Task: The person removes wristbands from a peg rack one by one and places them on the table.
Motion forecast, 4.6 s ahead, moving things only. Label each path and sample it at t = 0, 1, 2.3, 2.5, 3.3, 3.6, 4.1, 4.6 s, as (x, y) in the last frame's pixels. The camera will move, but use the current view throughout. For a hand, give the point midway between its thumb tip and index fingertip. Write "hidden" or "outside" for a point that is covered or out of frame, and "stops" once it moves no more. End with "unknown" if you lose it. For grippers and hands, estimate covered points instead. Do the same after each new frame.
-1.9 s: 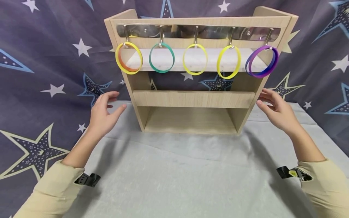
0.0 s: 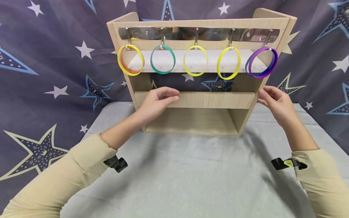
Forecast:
purple wristband: (263, 62) (263, 62) (263, 62) (263, 62) (263, 62) (265, 63) (269, 63) (275, 62)
left hand: (175, 96) (195, 95) (229, 89) (236, 88) (250, 79) (254, 77) (257, 72) (260, 64)

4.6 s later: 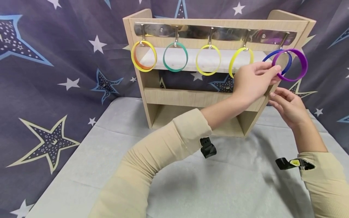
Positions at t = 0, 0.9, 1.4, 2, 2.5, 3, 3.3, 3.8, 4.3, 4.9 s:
purple wristband: (290, 65) (281, 82) (269, 97) (257, 110) (250, 120) (246, 128) (243, 133) (241, 145) (240, 149) (240, 151)
left hand: (274, 66) (264, 77) (254, 93) (243, 107) (238, 117) (234, 125) (232, 131) (232, 143) (232, 147) (232, 150)

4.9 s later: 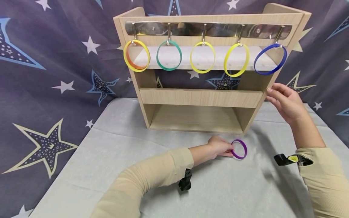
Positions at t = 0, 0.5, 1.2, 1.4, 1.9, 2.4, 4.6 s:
left hand: (231, 147) (228, 147) (228, 149) (227, 148) (225, 147) (225, 140) (257, 78)

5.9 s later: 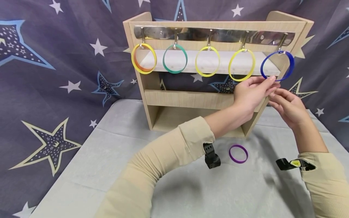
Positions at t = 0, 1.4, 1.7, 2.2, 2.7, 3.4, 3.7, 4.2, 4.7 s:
blue wristband: (278, 66) (279, 67) (281, 66) (280, 79) (266, 94) (249, 108) (243, 112) (236, 124) (229, 132)
left hand: (268, 79) (265, 80) (267, 76) (263, 85) (251, 95) (235, 108) (230, 111) (223, 123) (217, 130)

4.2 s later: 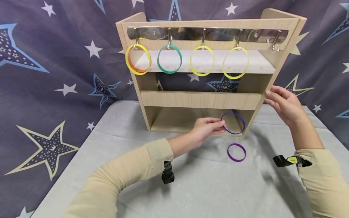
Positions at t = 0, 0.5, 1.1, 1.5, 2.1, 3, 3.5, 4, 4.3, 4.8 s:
blue wristband: (233, 122) (226, 131) (220, 146) (219, 150) stops
left hand: (220, 122) (214, 130) (209, 144) (209, 148) (209, 149) (205, 147) (206, 138) (208, 125) (212, 117) (220, 101)

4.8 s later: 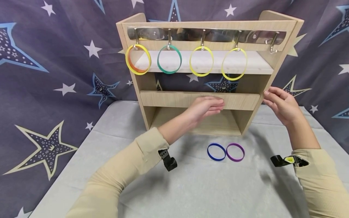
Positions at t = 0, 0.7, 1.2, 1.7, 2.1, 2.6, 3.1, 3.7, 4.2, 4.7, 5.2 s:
yellow wristband: (234, 64) (234, 64) (234, 64) (235, 64) (237, 60) (236, 62) (231, 84) (227, 114) (211, 130) (199, 137) (197, 139)
left hand: (219, 102) (225, 86) (228, 80) (227, 76) (228, 73) (225, 75) (217, 93) (211, 115) (196, 127) (187, 134) (184, 138)

